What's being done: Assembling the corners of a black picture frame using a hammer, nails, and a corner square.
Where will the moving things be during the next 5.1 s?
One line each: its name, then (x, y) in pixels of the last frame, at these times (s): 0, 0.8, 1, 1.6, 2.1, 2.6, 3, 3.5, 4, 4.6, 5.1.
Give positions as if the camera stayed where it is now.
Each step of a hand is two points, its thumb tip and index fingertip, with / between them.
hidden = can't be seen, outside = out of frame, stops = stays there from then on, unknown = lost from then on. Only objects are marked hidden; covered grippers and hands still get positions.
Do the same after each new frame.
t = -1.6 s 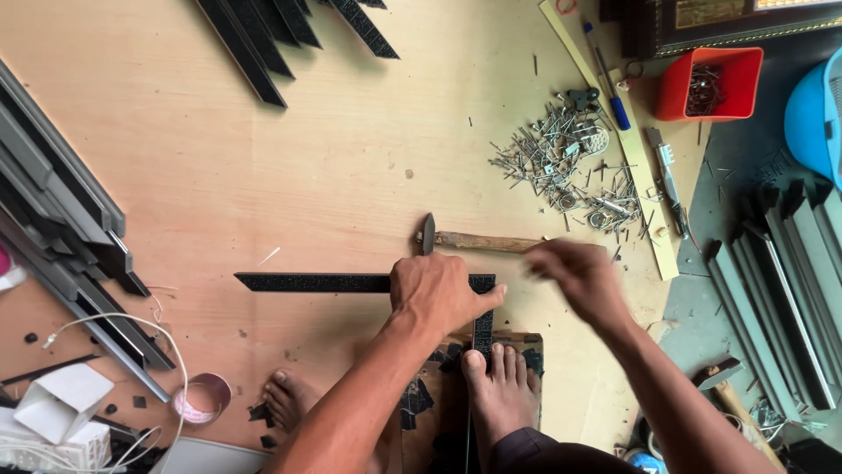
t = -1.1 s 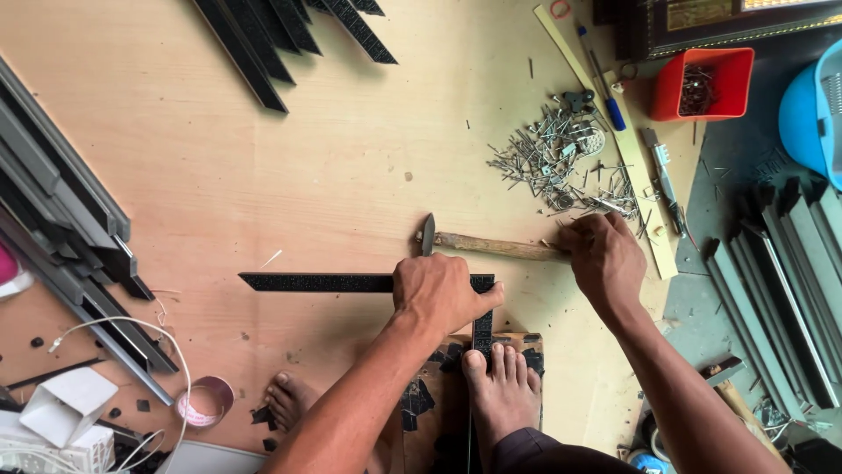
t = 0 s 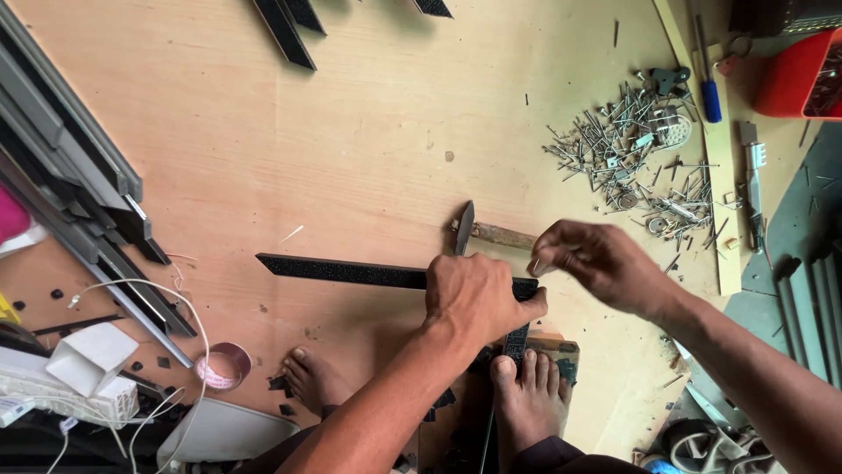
wooden-handled hammer: (510, 238) (510, 238) (510, 238) (510, 238) (510, 238) (607, 214) (678, 154) (683, 77) (690, 92) (637, 234) (594, 230)
short black frame strip: (395, 276) (392, 273) (400, 274) (404, 278) (405, 274) (399, 293) (394, 288) (392, 289) (393, 286) (401, 290) (406, 286)
long black frame strip: (495, 395) (490, 389) hidden hidden hidden (509, 381) (492, 423) (488, 430) (491, 425) (495, 421) (436, 308)
small metal nail: (537, 265) (526, 271) hidden hidden hidden (525, 277) (525, 277) (525, 277) hidden hidden hidden
left hand: (547, 300)/(484, 307) (546, 302)/(483, 299) (546, 307)/(490, 287) (538, 306)/(489, 303) (549, 293)/(493, 295) (543, 302)/(483, 321) (549, 306)/(487, 323) (542, 301)/(486, 323) (543, 306)/(494, 325) (542, 301)/(489, 323) (547, 305)/(496, 316)
right hand: (544, 259)/(535, 261) (525, 264)/(524, 262) (535, 267)/(525, 259) (537, 298)/(508, 239) (579, 272)/(583, 236) (509, 376)/(541, 365) (514, 382)/(527, 367) (512, 382)/(526, 370) (515, 386)/(521, 372) (510, 375)/(535, 356) (652, 284)/(657, 251)

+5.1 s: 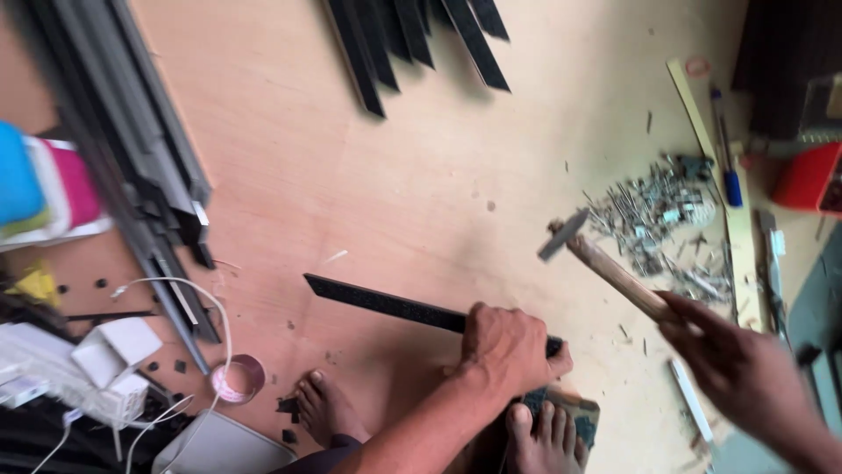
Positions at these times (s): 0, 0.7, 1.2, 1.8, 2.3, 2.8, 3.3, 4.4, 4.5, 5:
wooden-handled hammer: (618, 278) hidden hidden (541, 279) (589, 336) stops
short black frame strip: (432, 315) (198, 24) outside stops
long black frame strip: (453, 346) (391, 195) outside stops
long black frame strip: hidden hidden (71, 59) (137, 28) (618, 364) (755, 391) (835, 407) (529, 354) (538, 354) (532, 386)
short black frame strip: hidden hidden hidden hidden hidden hidden hidden (502, 246) (510, 256) (440, 277)
left hand: (569, 346)/(517, 353) outside (194, 168)/(139, 155) (260, 157)/(250, 155) (522, 276)/(545, 277) (543, 240)/(565, 223) (597, 306)/(606, 291) (611, 282)/(557, 257) (604, 272)/(565, 252) (572, 283)/(543, 282)

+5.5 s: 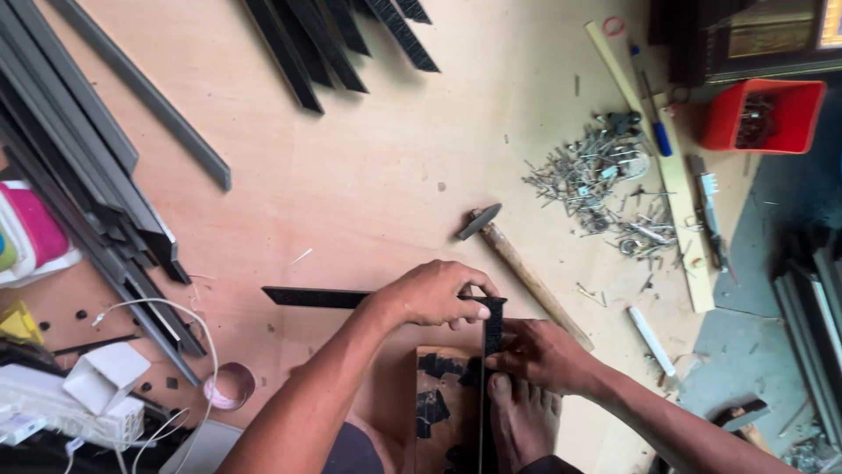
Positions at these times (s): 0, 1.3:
short black frame strip: (368, 300) (387, 297)
left hand: (482, 314)/(496, 299) (510, 351)/(461, 317)
right hand: (488, 365)/(482, 337) (510, 299)/(504, 310)

